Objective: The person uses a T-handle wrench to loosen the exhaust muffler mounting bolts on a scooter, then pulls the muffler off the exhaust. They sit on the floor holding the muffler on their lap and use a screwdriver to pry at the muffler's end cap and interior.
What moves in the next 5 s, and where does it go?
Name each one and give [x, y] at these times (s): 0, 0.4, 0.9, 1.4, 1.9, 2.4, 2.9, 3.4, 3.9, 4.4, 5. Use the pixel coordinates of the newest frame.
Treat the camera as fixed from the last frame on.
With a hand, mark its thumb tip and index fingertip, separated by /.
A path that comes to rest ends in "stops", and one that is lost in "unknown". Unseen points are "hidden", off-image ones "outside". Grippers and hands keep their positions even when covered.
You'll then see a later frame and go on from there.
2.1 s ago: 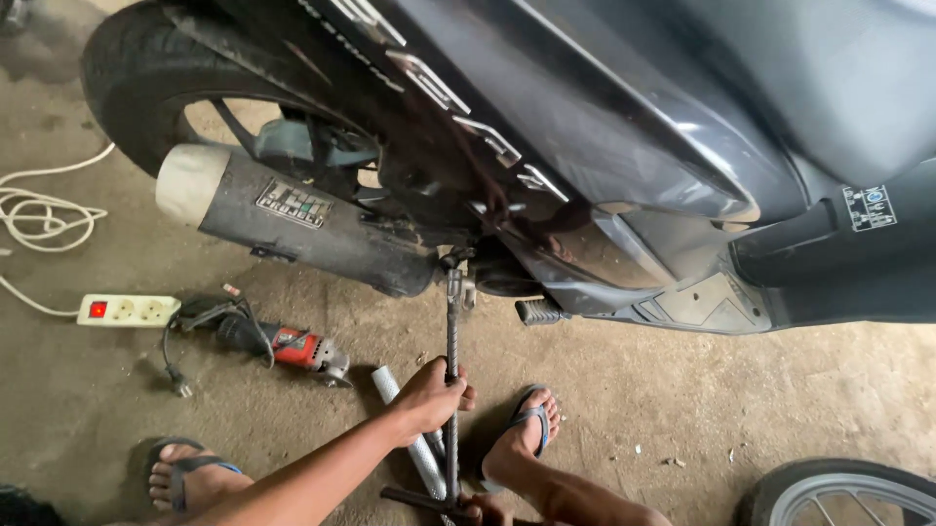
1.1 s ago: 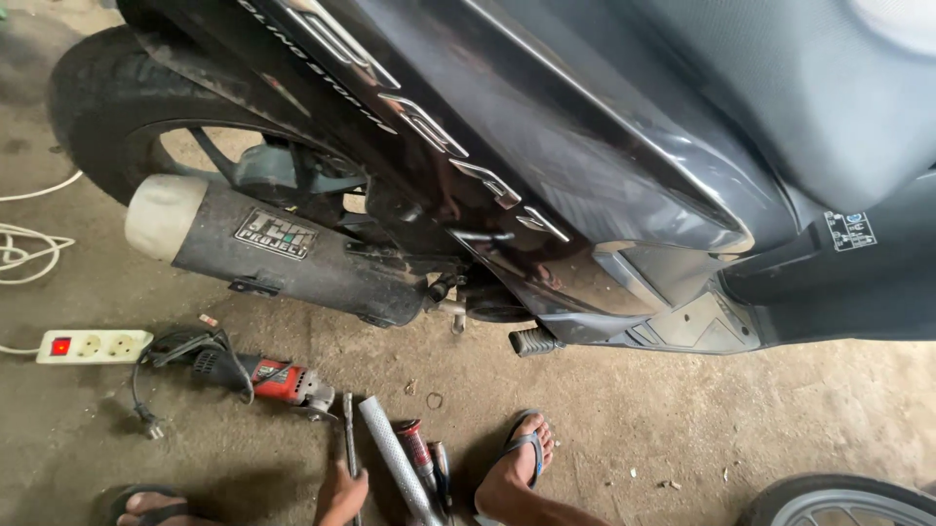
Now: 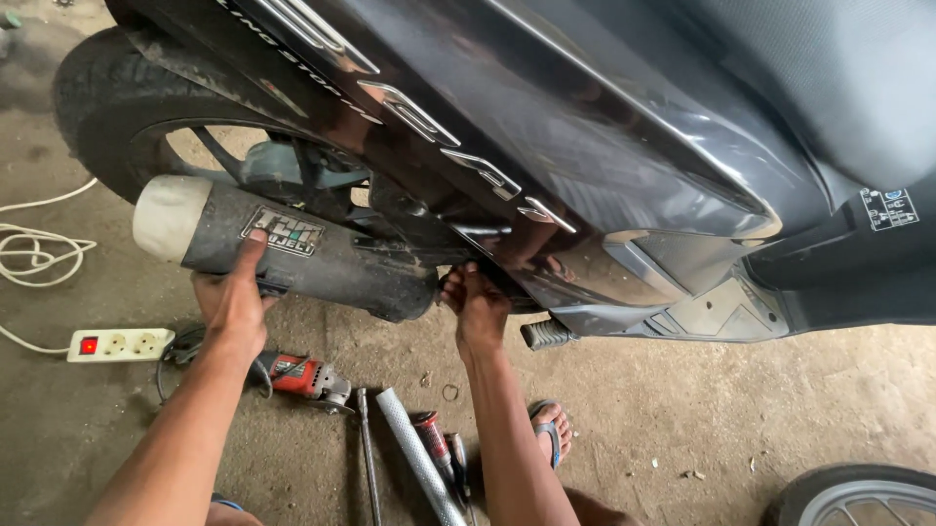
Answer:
black exhaust muffler with silver end cap: [285, 248] [280, 251] [265, 249] stops
right hand: [472, 263]/[462, 270] [478, 275]/[460, 276] [473, 274]/[448, 273] [469, 273]/[449, 279] [470, 269]/[450, 273] [468, 273]/[451, 280] [461, 271]/[455, 273] [460, 268]/[449, 278] [462, 273]/[451, 276] [452, 276]/[459, 278] [454, 267]/[460, 275]

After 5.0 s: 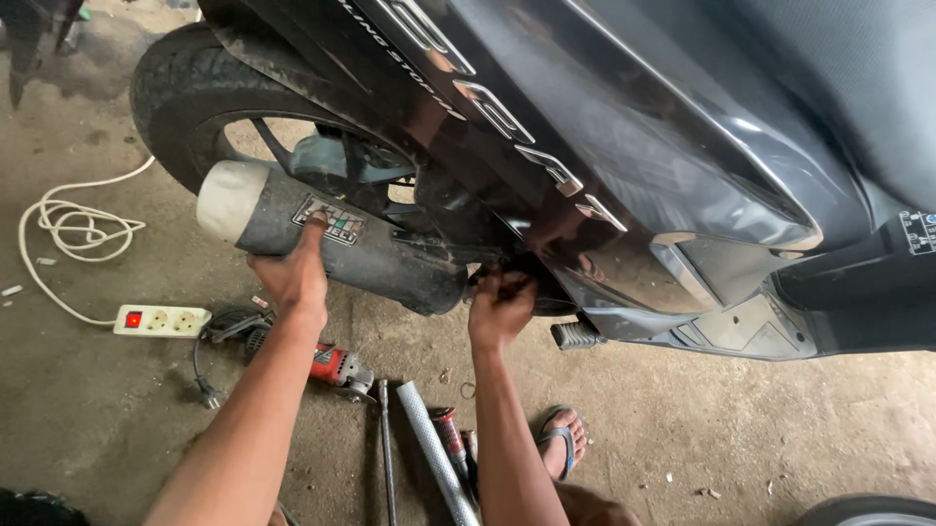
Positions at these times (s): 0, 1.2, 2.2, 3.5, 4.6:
small mounting bolt: hidden hidden hidden [482, 295] [460, 408]
left hand: [322, 213]/[275, 237] [322, 213]/[274, 237] [320, 209]/[271, 234] [319, 216]/[272, 243] [308, 227]/[283, 246]
right hand: [495, 267]/[501, 276] [508, 270]/[505, 268] [509, 266]/[493, 266] [487, 288]/[478, 297] [461, 405]/[461, 425]

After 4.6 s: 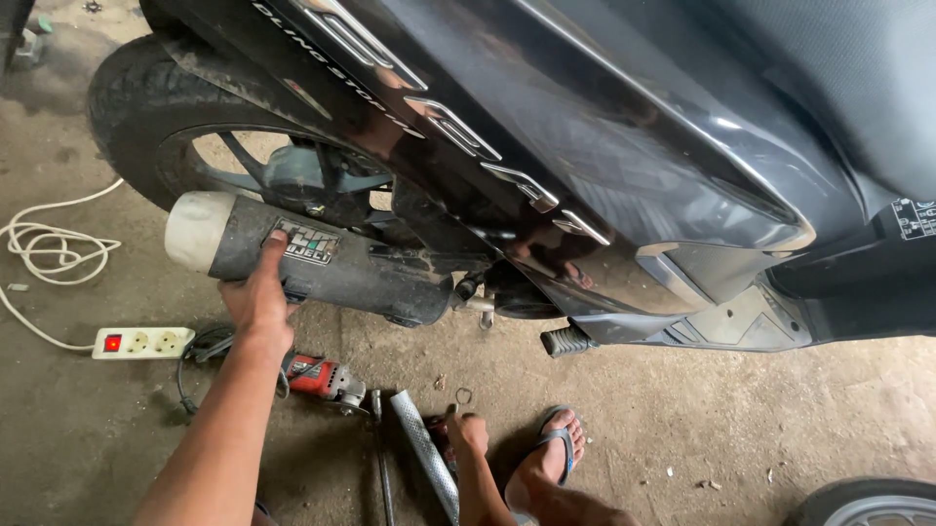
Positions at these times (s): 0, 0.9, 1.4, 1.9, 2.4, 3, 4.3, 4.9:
black exhaust muffler with silver end cap: [307, 260] [299, 259] [304, 248] [274, 261] [171, 285] [311, 338] [375, 365] [366, 369]
black-handled screwdriver: [461, 465] [461, 465] [461, 465] [461, 465] [461, 465] [461, 465] [476, 441] [472, 445]
left hand: [273, 239]/[251, 258] [268, 230]/[237, 259] [272, 228]/[236, 253] [228, 235]/[203, 270] [109, 277]/[111, 296] [308, 340]/[222, 308] [395, 402]/[319, 319] [351, 410]/[308, 318]
right hand: [452, 407]/[453, 427] [434, 288]/[414, 298] [435, 290]/[423, 294] [406, 284]/[407, 293] [352, 314]/[347, 304] [397, 386]/[380, 392] [468, 436]/[476, 435] [463, 448]/[475, 442]

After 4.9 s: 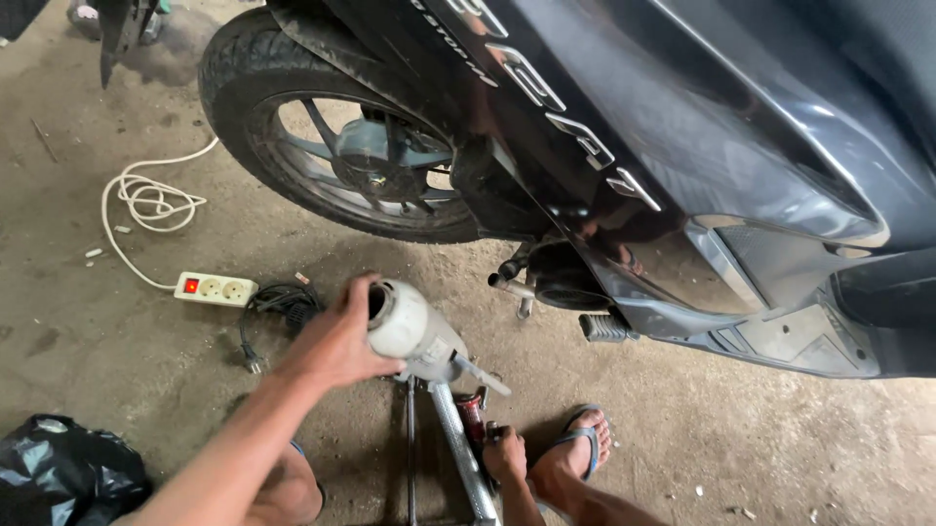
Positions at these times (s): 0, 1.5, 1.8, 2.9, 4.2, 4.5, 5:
black exhaust muffler with silver end cap: [414, 330] [421, 350] [415, 349] stops
black-handled screwdriver: [496, 434] [525, 401] [515, 403] [514, 403] [500, 390] [505, 393] [507, 397]
left hand: [397, 365]/[369, 276] [396, 392]/[363, 319] [393, 390]/[357, 318] [393, 391]/[352, 317] stops
right hand: [487, 435]/[499, 432] [553, 413]/[550, 396] [544, 416]/[543, 398] [550, 411]/[545, 402] [549, 408]/[560, 385] [561, 403]/[556, 401] [573, 396]/[563, 411]

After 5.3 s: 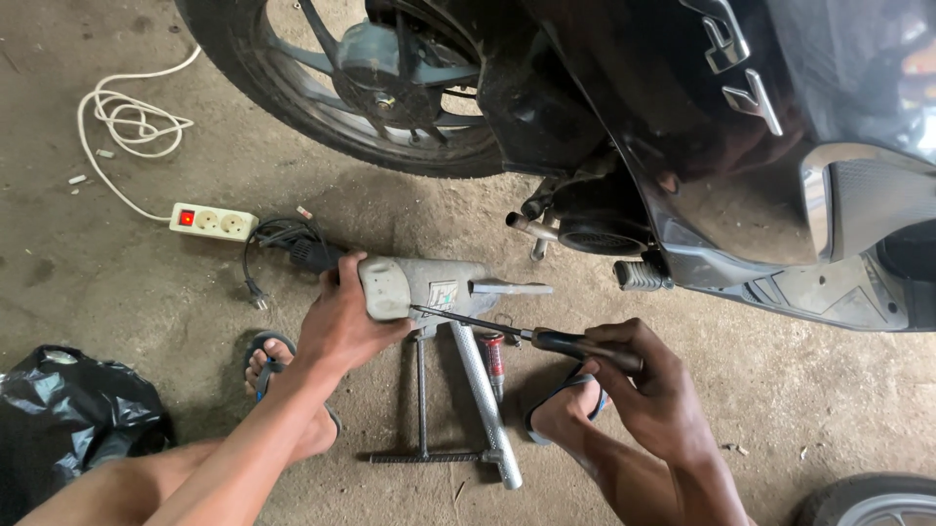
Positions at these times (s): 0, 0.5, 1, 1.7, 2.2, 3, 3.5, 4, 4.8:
right hand: [589, 367]/[589, 337] [588, 367]/[586, 341] [594, 360]/[588, 343] [594, 372]/[598, 341] [590, 369]/[592, 345] [601, 331]/[581, 354] [606, 331]/[585, 343] [609, 332]/[588, 338] [584, 382]/[569, 357]

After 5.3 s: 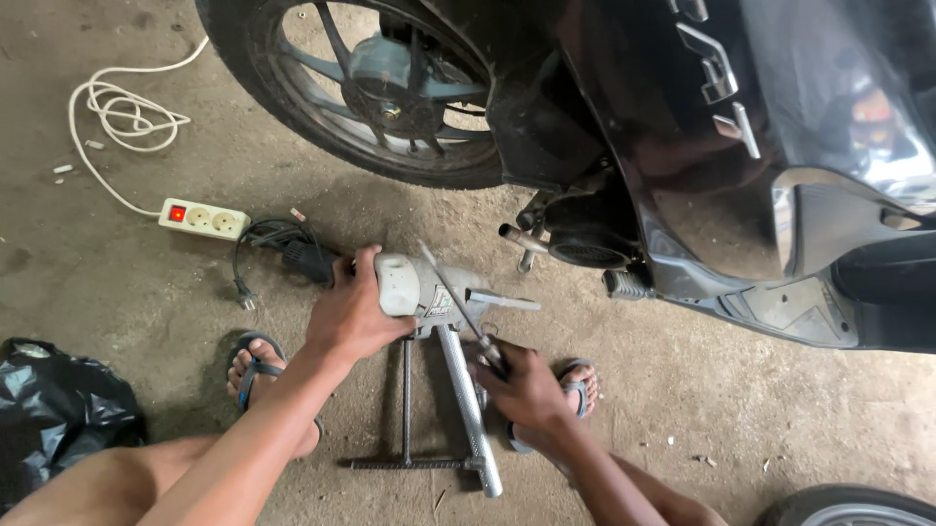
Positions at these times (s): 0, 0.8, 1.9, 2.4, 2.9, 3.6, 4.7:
black exhaust muffler with silver end cap: [427, 291] [426, 291] [433, 314] [441, 319] [427, 335] [441, 315] [434, 322]
black-handled screwdriver: [477, 335] [465, 328] [492, 324] [519, 327] [517, 334] [542, 349] [553, 366]
left hand: [411, 317]/[373, 252] [414, 323]/[384, 253] [445, 329]/[391, 269] [443, 359]/[404, 269] [407, 391]/[439, 292] [432, 356]/[406, 271] [406, 369]/[406, 273]
right hand: [474, 373]/[485, 380] [443, 348]/[447, 353] [488, 354]/[491, 354] [515, 364]/[513, 351] [509, 371]/[507, 364] [575, 393]/[561, 354] [602, 396]/[593, 371]

